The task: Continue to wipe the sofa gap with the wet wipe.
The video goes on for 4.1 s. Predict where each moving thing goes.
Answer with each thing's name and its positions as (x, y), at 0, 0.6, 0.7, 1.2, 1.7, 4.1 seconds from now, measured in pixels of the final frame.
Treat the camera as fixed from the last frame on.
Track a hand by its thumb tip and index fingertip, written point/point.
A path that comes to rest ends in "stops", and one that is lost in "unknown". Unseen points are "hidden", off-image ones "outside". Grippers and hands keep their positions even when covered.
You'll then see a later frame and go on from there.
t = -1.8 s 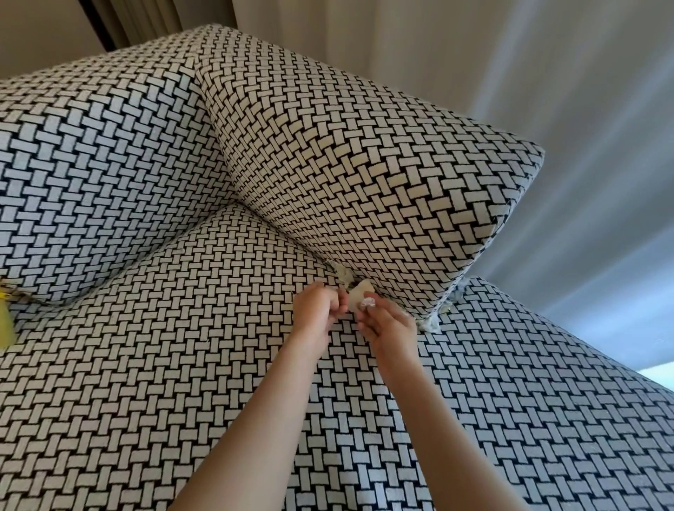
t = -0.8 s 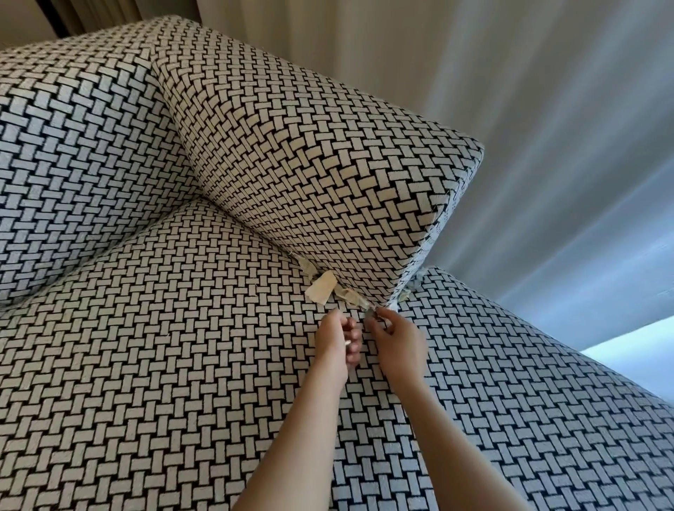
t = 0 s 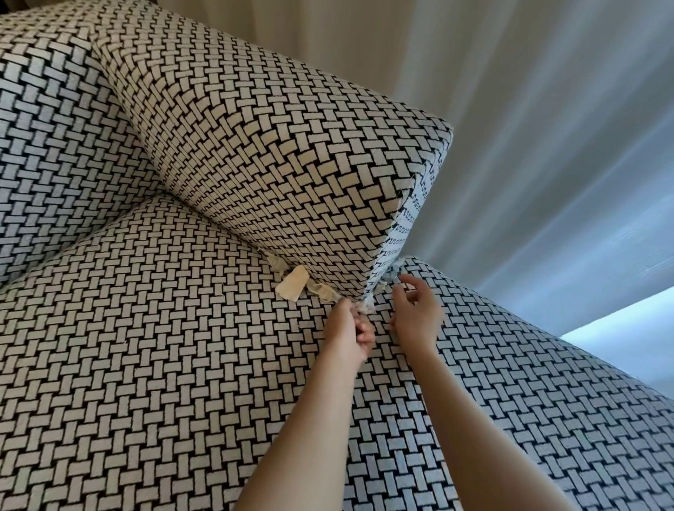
left hand: (356, 305)/(361, 312) (358, 307)/(356, 315) (359, 308)/(357, 316) (358, 301)/(372, 309) (279, 303)/(307, 296) outside
right hand: (399, 283)/(397, 275) (389, 275)/(385, 277) (390, 277)/(387, 282) (376, 309)/(367, 313) (293, 325)/(276, 308) outside

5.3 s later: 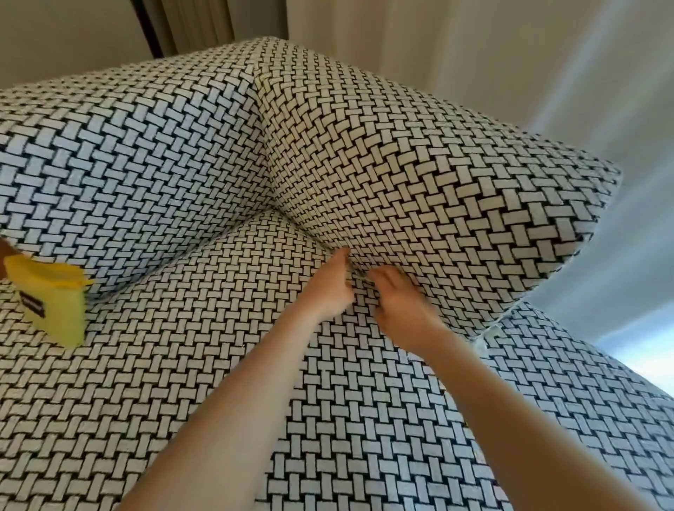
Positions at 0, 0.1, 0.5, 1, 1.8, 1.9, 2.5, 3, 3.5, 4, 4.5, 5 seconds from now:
bunch of crumpled white and beige wipe scraps: hidden hidden hidden hidden (448, 339) (452, 342) (471, 352) (473, 360) (465, 363) (422, 373) (423, 369) (402, 368)
left hand: (347, 285)/(351, 244) (351, 283)/(361, 252) (355, 272)/(361, 259) (350, 277)/(359, 256) (372, 305)/(375, 268) (377, 314)/(377, 273) (401, 353)/(404, 300) (398, 319)/(431, 326) (390, 330)/(414, 322) (411, 330)/(415, 339) (419, 346)/(413, 321) (411, 334)/(406, 326)
right hand: (377, 303)/(366, 265) (372, 303)/(368, 263) (364, 284)/(363, 275) (355, 293)/(364, 286) (380, 315)/(395, 297) (399, 332)/(394, 306) (404, 362)/(409, 328) (408, 322)/(394, 317) (397, 339)/(389, 333) (404, 371)/(432, 331) (417, 368)/(418, 345) (429, 323)/(415, 318)

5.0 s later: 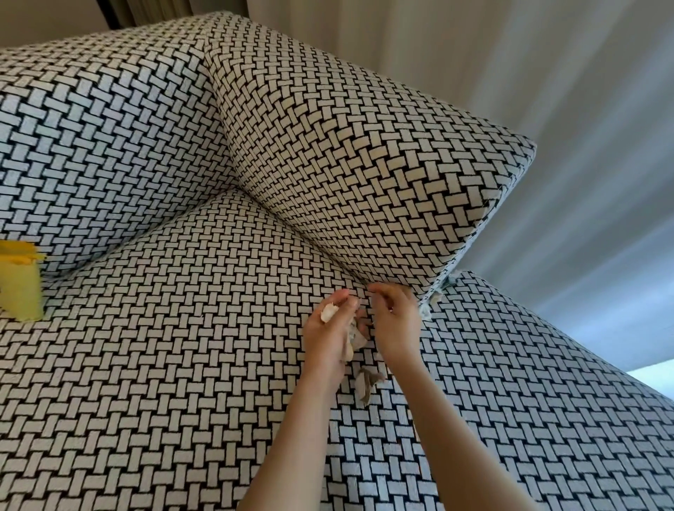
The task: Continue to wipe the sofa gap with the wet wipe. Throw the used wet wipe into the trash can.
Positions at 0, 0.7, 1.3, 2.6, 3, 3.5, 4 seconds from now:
bunch of crumpled white and beige wipe scraps: (350, 331) (337, 348) (322, 366) (258, 342) (1, 383) outside outside
left hand: (356, 300)/(352, 292) (334, 305)/(340, 309) (321, 325)/(323, 322) (220, 304)/(245, 302) outside outside outside
right hand: (374, 290)/(363, 286) (359, 360)/(361, 363) (369, 344)/(378, 321) (261, 330)/(258, 319) (1, 358)/outside outside outside

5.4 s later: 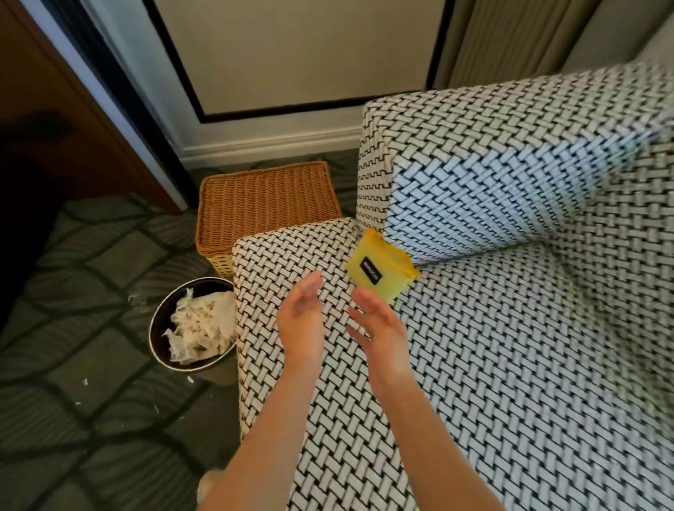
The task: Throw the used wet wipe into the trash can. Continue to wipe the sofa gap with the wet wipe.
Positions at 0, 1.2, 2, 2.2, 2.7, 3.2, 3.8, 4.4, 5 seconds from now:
left hand: (321, 295)/(325, 274) outside outside outside outside outside outside outside outside
right hand: (366, 313)/(353, 290) outside outside outside outside outside outside outside outside

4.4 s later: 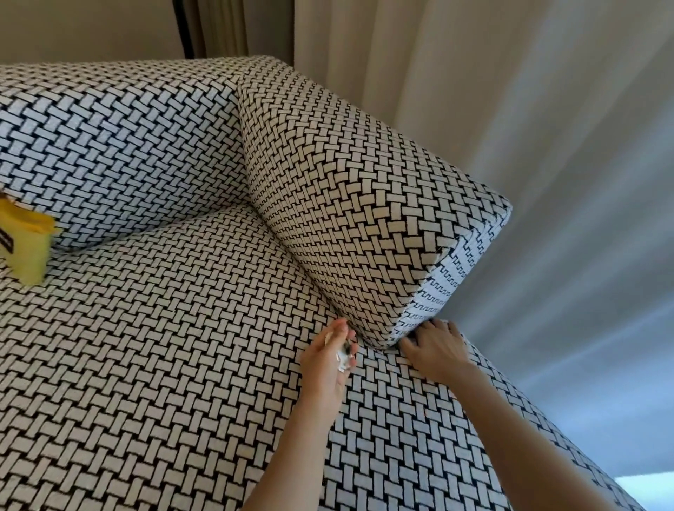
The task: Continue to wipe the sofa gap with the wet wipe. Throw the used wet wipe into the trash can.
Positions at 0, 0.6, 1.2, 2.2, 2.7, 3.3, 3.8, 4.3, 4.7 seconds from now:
bunch of white and green wipe scraps: (343, 355) (335, 348) (285, 329) (298, 319) (187, 305) outside outside outside outside
left hand: (348, 327)/(350, 321) (340, 322)/(340, 313) (286, 305)/(284, 294) (290, 296)/(293, 289) (170, 282)/(192, 275) outside outside outside outside
right hand: (399, 332)/(404, 334) (383, 354)/(382, 358) (322, 325)/(331, 293) (315, 305)/(309, 282) (165, 273)/(154, 271) outside outside outside outside

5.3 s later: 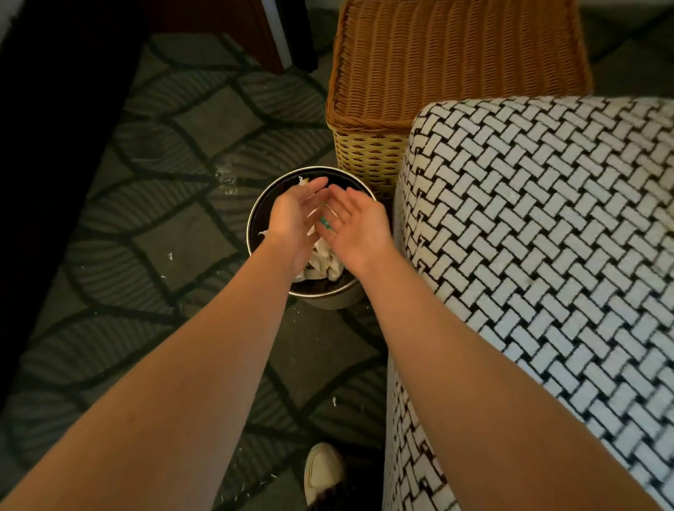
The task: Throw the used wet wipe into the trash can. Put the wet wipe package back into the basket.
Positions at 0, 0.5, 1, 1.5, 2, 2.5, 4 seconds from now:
left hand: (313, 192)/(331, 182) (528, 142)/(552, 111) outside outside outside outside outside
right hand: (342, 190)/(326, 188) (531, 186)/(500, 153) outside outside outside outside outside

